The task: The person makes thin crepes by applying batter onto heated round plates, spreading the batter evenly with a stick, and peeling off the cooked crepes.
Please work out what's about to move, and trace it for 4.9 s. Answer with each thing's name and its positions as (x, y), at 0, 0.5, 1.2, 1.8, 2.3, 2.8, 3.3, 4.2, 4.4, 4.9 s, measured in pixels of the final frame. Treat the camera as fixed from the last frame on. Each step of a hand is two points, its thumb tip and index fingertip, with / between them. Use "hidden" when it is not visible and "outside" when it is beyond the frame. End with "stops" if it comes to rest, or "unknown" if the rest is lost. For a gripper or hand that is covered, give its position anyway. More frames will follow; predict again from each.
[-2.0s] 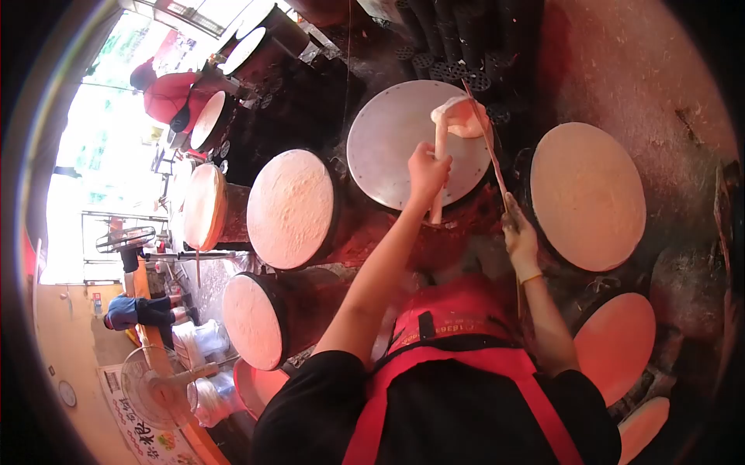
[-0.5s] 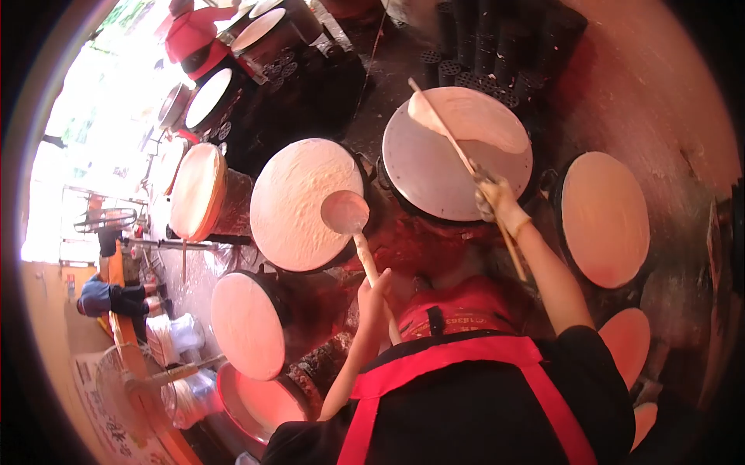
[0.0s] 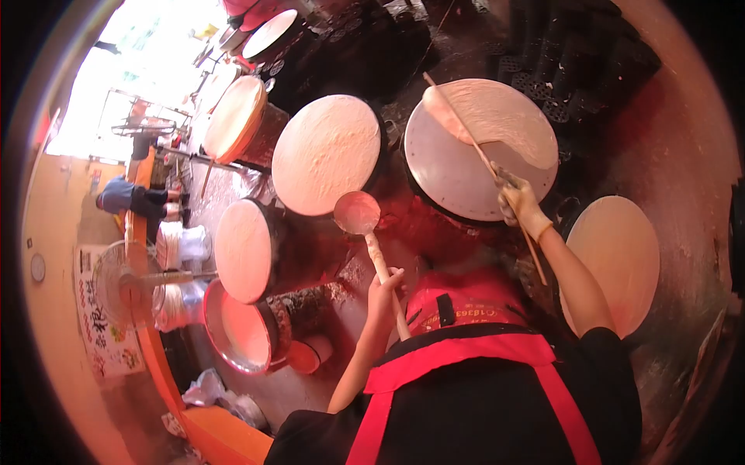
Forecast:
metal ladle with wooden handle: (376, 256) (384, 271) (382, 256) (296, 287) (304, 296) (344, 302) (395, 303) (420, 245) (450, 219) (380, 252)
long flat wooden spreading stick: (491, 172) (509, 174) (514, 226) (384, 149) (437, 236) (477, 236) (540, 211) (522, 250) (509, 250) (487, 257)
left hand: (400, 270)/(397, 271) (408, 285)/(406, 290) (395, 282)/(397, 277) (306, 313)/(306, 312) (312, 320)/(313, 318) (351, 327)/(356, 324) (399, 324)/(404, 322) (426, 254)/(424, 259) (459, 226)/(456, 229) (383, 255)/(381, 262)
right hand: (505, 185)/(497, 168) (525, 181)/(514, 172) (525, 250)/(520, 235) (386, 149)/(384, 151) (435, 231)/(435, 226) (471, 239)/(473, 235) (532, 218)/(533, 204) (522, 263)/(524, 250) (508, 262)/(512, 249) (485, 275)/(492, 262)

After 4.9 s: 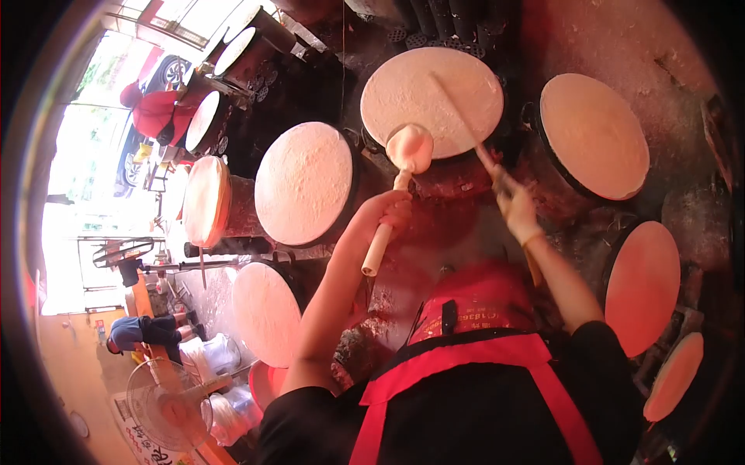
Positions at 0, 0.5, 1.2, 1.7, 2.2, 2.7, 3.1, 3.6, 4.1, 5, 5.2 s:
metal ladle with wooden handle: (398, 192) (429, 235) (528, 118) (607, 113) (651, 151) (678, 152) (629, 132) (632, 79) (508, 88) (510, 140) (520, 153)
long flat wooden spreading stick: (491, 166) (484, 169) (693, 335) hidden (650, 424) (647, 403) (640, 219) (629, 168) (601, 141) (636, 180) (622, 147)
thin round crepe: (595, 136) (595, 136) (621, 116) hidden (678, 378) stops
left hand: (403, 194)/(404, 200) (430, 235)/(436, 237) (531, 124)/(534, 128) (600, 110)/(604, 111) (654, 145)/(653, 146) (677, 152)/(678, 159) (626, 134)/(627, 134) (617, 84)/(616, 83) (523, 109)/(517, 114) (523, 161)/(524, 161) (533, 170)/(535, 173)
right hand: (500, 182)/(498, 170) (516, 204)/(521, 192) (653, 106)/(655, 111) unknown

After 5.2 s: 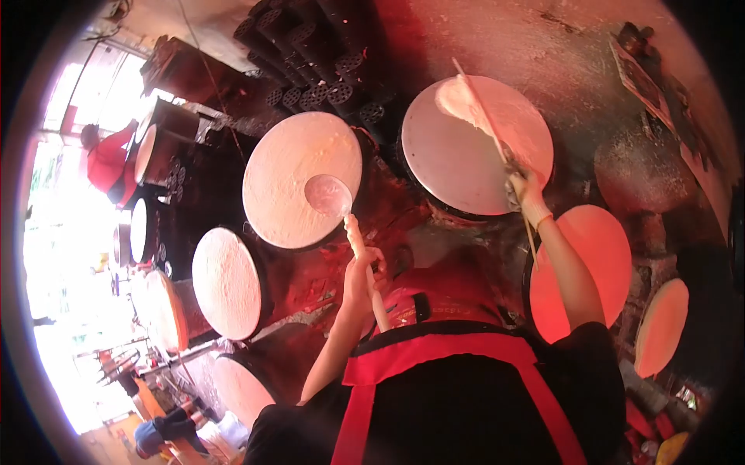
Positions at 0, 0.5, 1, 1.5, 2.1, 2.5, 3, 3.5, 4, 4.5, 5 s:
metal ladle with wooden handle: (356, 242) (371, 270) (390, 287) (358, 261) (274, 307) (294, 309) (352, 310) (387, 302) (368, 278) (386, 244) (432, 203)
long flat wooden spreading stick: (503, 155) (521, 153) (507, 184) (494, 246) (392, 187) (406, 226) (454, 247) (487, 202) (512, 229) (485, 235) (473, 242)
left hand: (375, 252)/(378, 254) (391, 275)/(395, 273) (410, 295)/(416, 288) (370, 279)/(374, 275) (285, 321)/(293, 315) (304, 326)/(311, 321) (364, 329)/(371, 324) (400, 319)/(402, 320) (378, 292)/(377, 292) (396, 247)/(395, 249) (445, 201)/(443, 204)
right hand: (512, 175)/(507, 165) (535, 166)/(524, 156) (534, 207)/(519, 193) (516, 275)/(509, 259) (388, 190)/(395, 180) (406, 219)/(407, 210) (461, 258)/(459, 244) (495, 220)/(499, 204) (496, 230)/(503, 217) (488, 257)/(494, 242) (482, 255)/(484, 239)

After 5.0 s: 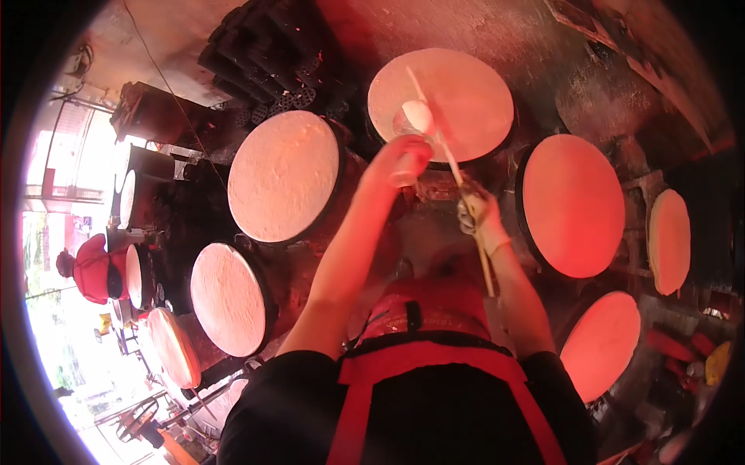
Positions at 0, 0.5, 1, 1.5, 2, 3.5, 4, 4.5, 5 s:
metal ladle with wooden handle: (409, 145) (346, 218) (259, 195) (244, 180) (257, 182) (507, 333) (552, 262) (576, 299) (587, 376)
long flat wooden spreading stick: (458, 178) (489, 171) (449, 68) (374, 83) (354, 139) (586, 293) (543, 313) (448, 464) (636, 372)
left hand: (420, 141)/(419, 143) (352, 211)/(358, 212) (264, 197)/(270, 193) (245, 182)/(253, 179) (257, 186)/(266, 183) (503, 335)/(511, 335) (548, 266)/(550, 270) (576, 304)/(575, 307) (586, 376)/(589, 377)
right hand: (469, 186)/(467, 173) (486, 186)/(485, 172) (446, 65)/(444, 68) (372, 82)/(375, 79) (358, 150)/(358, 135) (572, 304)/(569, 303) (532, 327)/(524, 323) (429, 452)/(428, 456) (631, 382)/(635, 377)

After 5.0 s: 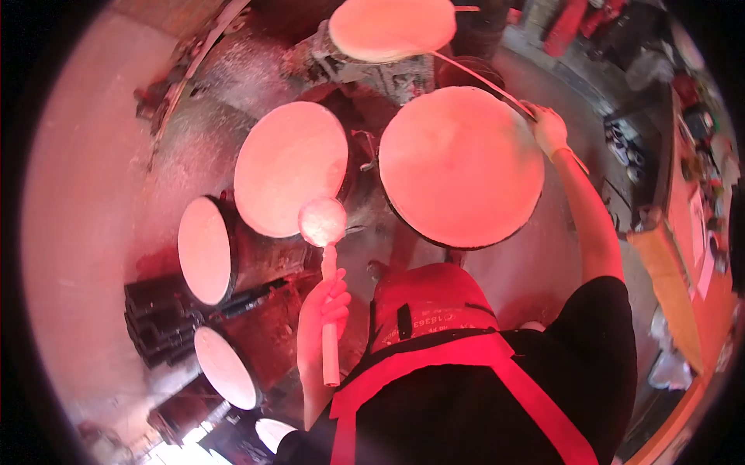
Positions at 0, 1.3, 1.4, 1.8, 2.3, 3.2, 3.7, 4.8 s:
metal ladle with wooden handle: (329, 279) (245, 216) (251, 234) (403, 416) outside outside outside (606, 216)
long flat wooden spreading stick: (518, 105) (349, 57) (340, 58) (341, 336) outside outside outside (612, 146)
thin round crepe: (461, 166) (385, 21) (384, 21) (400, 32) stops
left hand: (326, 282)/(340, 272) (247, 217)/(256, 211) (253, 235)/(262, 228) (404, 419)/(407, 411) outside outside outside (606, 230)/(601, 218)
right hand: (530, 117)/(527, 107) (380, 49)/(374, 38) (378, 51)/(373, 39) (380, 334)/(382, 336) (445, 462)/(452, 453) (489, 457)/outside outside (631, 176)/(625, 155)

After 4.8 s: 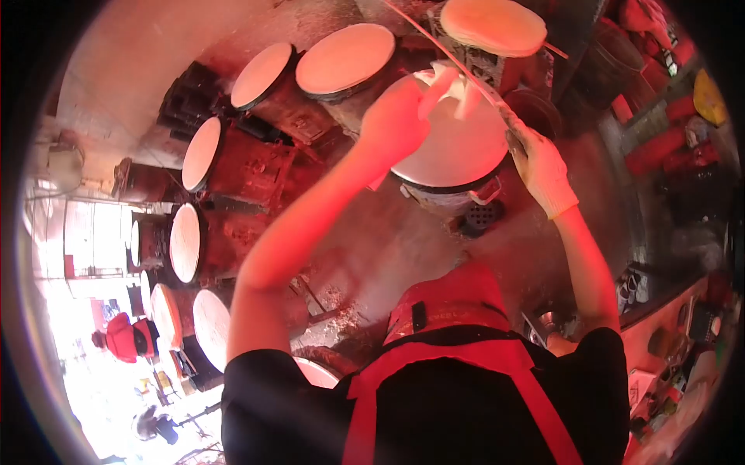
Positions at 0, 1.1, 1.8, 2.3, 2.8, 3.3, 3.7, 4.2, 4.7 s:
metal ladle with wooden handle: (421, 112) (317, 134) (299, 193) (324, 222) (323, 234) (326, 250) (320, 215) (256, 254) (256, 262)
long flat wooden spreading stick: (487, 93) (439, 156) (420, 139) (441, 132) (455, 128) (464, 146) (444, 187) (341, 147) (371, 191)
left hand: (415, 122)/(415, 110) (326, 150)/(320, 154) (309, 203)/(312, 204) (338, 231)/(342, 228) (340, 242)/(343, 238) (343, 258)/(345, 253) (330, 231)/(334, 227) (266, 266)/(270, 262) (263, 275)/(267, 272)
right hand: (515, 149)/(507, 115) (437, 154)/(448, 149) (419, 141)/(426, 136) (447, 141)/(446, 133) (469, 136)/(463, 131) (489, 160)/(484, 162) (464, 217)/(463, 203) (337, 163)/(350, 148) (367, 197)/(379, 184)

